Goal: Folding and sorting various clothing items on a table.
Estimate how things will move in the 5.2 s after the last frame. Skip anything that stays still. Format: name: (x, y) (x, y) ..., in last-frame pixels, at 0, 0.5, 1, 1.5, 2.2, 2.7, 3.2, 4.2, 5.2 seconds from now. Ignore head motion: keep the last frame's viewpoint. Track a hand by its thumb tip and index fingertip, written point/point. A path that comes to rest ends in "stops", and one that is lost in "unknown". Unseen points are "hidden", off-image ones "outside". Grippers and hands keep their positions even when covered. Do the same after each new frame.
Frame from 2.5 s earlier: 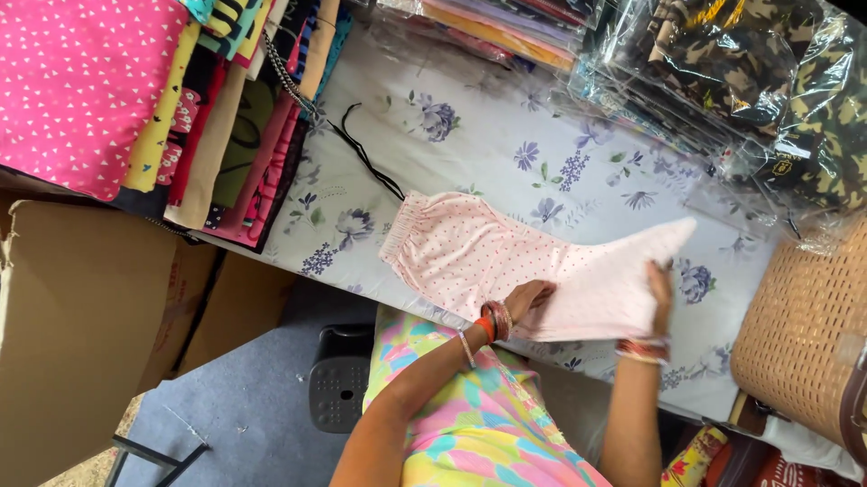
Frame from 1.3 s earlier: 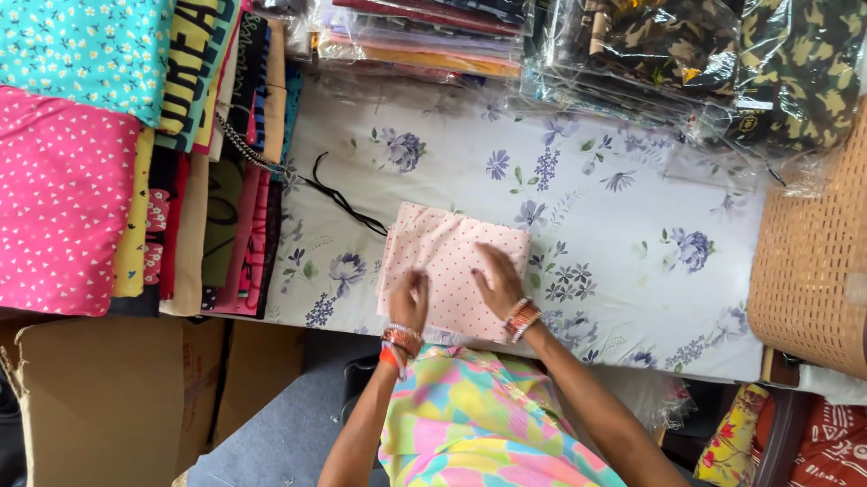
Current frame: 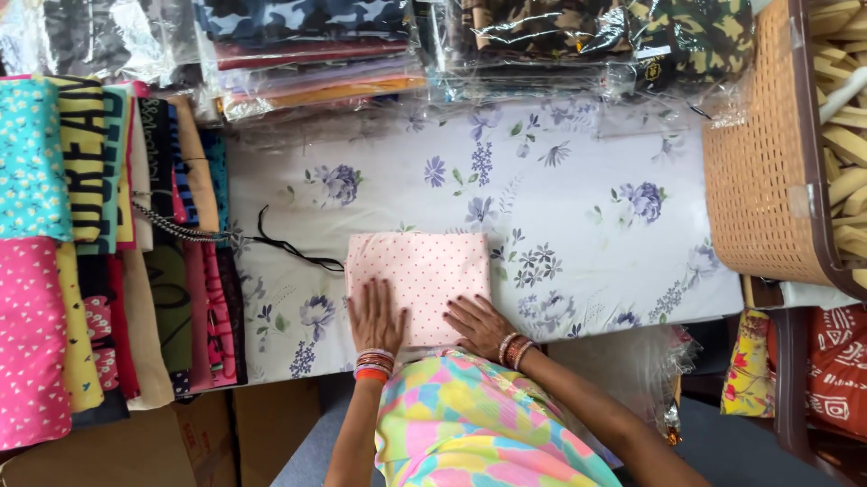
pink polka-dot pants with black drawstring: (419, 287) (419, 287) (419, 287) (428, 276) (432, 278) (432, 278) (432, 278) (443, 265) (100, 315)
left hand: (404, 305)/(383, 275) (332, 232)/(291, 249) (306, 242)/(285, 238) (416, 288)/(418, 270) (415, 268)/(407, 236) (412, 273)/(395, 240) (396, 273)/(385, 246) (396, 246)/(365, 251) outside
right hand: (455, 335)/(444, 306) (489, 356)/(476, 338) (496, 347)/(478, 331) (479, 347)/(466, 327) (471, 247)/(495, 217) (464, 281)/(477, 244) (500, 346)/(482, 330) (496, 307)/(494, 258) (212, 389)/(161, 295)

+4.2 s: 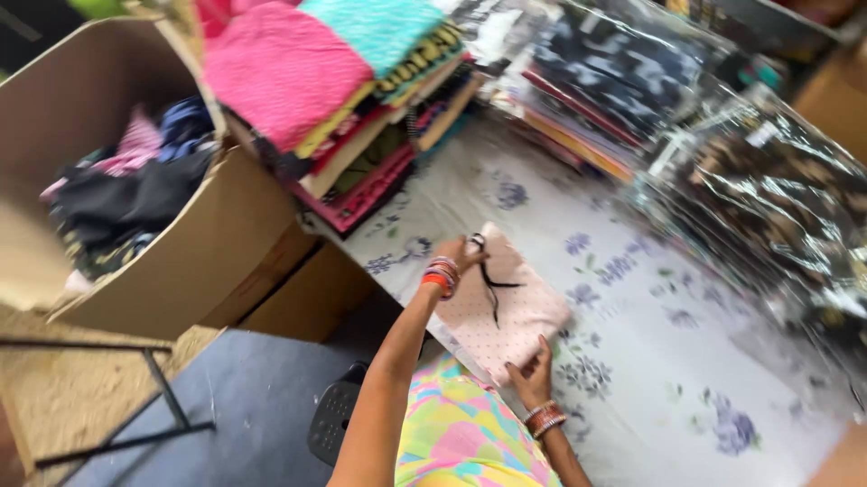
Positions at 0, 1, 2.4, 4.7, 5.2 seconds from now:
pink polka-dot pants with black drawstring: (499, 304) (323, 95) (245, 37) stops
navy blue cargo pants: (183, 129) (183, 129) hidden (153, 87) (32, 37)
left hand: (489, 257)/(465, 243) (291, 36)/(291, 28) (179, 88)/(175, 82) (148, 107)/(155, 115) outside
right hand: (506, 365)/(539, 333) (361, 181)/(398, 118) (393, 219)/(396, 185) unknown

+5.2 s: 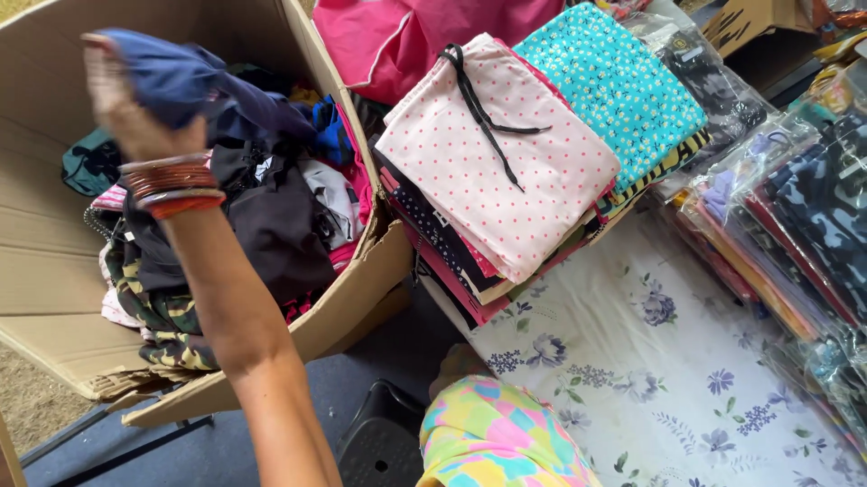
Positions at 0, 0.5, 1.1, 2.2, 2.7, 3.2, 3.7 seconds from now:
navy blue cargo pants: (196, 88) (383, 218) (566, 429) outside outside outside outside
left hand: (115, 56)/(127, 49) (274, 147)/(300, 104) outside (700, 453)/(726, 404) (860, 478)/outside outside outside

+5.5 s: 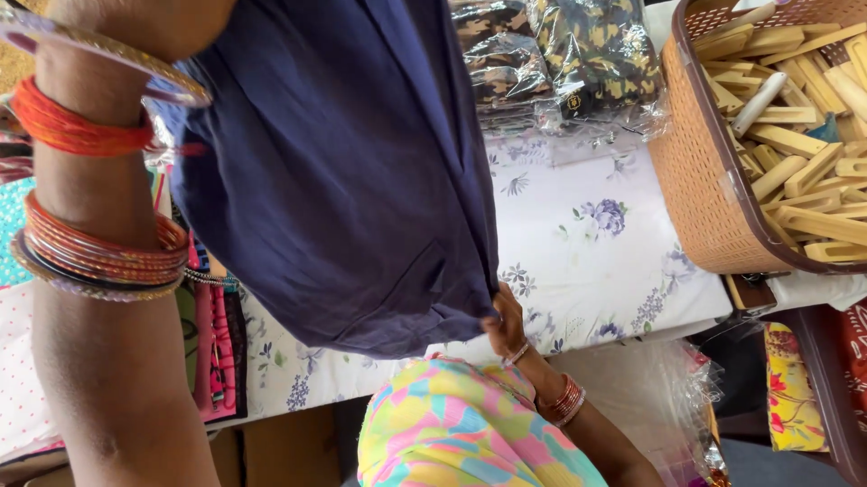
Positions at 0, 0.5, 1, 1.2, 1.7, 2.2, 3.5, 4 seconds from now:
navy blue cargo pants: (345, 176) (299, 203) (415, 223) (407, 189) (439, 255) (442, 265) (457, 293) (451, 288)
right hand: (494, 306)/(478, 292) (497, 320)/(511, 317) (574, 192)/(572, 188) (581, 177)/(573, 171) (588, 246)/(582, 238) (589, 235)/(579, 242) (561, 244)/(559, 236) (563, 241)/(556, 241)

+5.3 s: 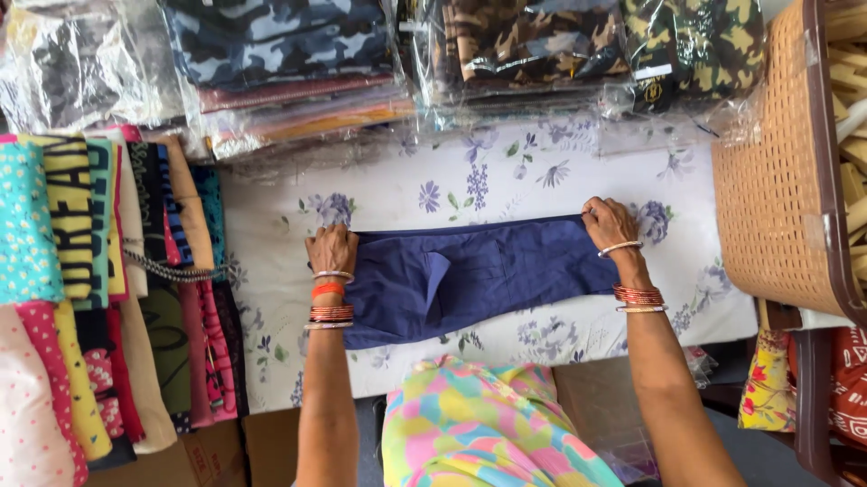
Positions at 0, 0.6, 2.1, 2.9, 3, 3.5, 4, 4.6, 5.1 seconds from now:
navy blue cargo pants: (467, 275) (455, 267) (456, 265) (465, 257) (463, 256) (464, 273) (472, 301) stops
left hand: (353, 232)/(347, 237) (391, 230)/(388, 221) (347, 238)/(331, 240) (356, 320)/(310, 329) (357, 320)/(326, 324) (330, 332)/(305, 319) (344, 359)/(300, 340) (453, 327)/(438, 290) (438, 299)/(422, 270)
right hand: (585, 214)/(585, 210) (482, 210)/(481, 207) (474, 210)/(476, 200) (597, 261)/(618, 265) (598, 259)/(616, 261) (617, 263)/(641, 254) (610, 305)/(638, 295) (514, 300)/(519, 262) (523, 287)/(547, 254)

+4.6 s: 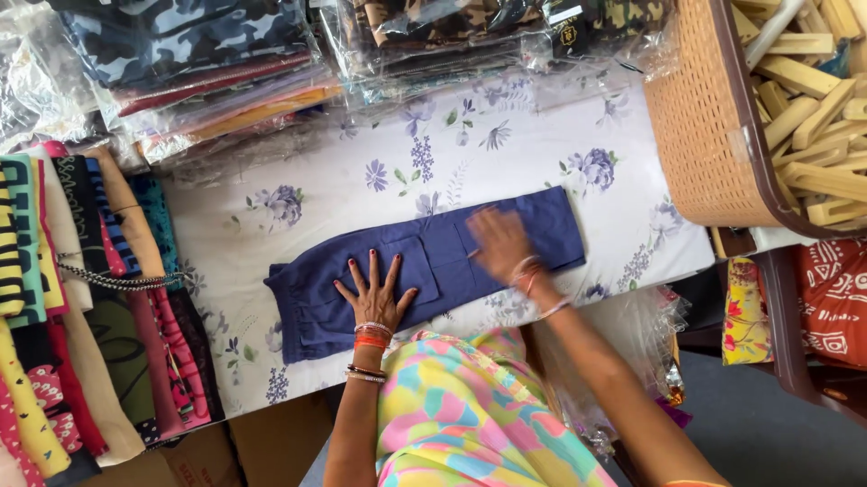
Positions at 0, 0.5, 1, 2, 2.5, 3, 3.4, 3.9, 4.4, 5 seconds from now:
navy blue cargo pants: (431, 268) (431, 268) (431, 268) (422, 262) (426, 260) (426, 260) (426, 260) (435, 258) (436, 265) (421, 250)
left hand: (416, 290)/(397, 255) (396, 264)/(377, 237) (357, 249)/(336, 221) (349, 329)/(352, 323) (362, 319)/(354, 311) (386, 258)/(369, 226) (361, 246)/(337, 219) (302, 258)/(296, 240) (306, 299)/(292, 277) (262, 285)/(256, 274)
right hand: (473, 257)/(473, 219) (482, 244)/(501, 208) (542, 249)/(571, 223) (579, 252)/(575, 250) (572, 261)/(569, 246) (486, 238)/(486, 202) (540, 188)/(554, 154) (545, 203)/(548, 178) (545, 207)/(532, 184) (564, 166)/(570, 158)

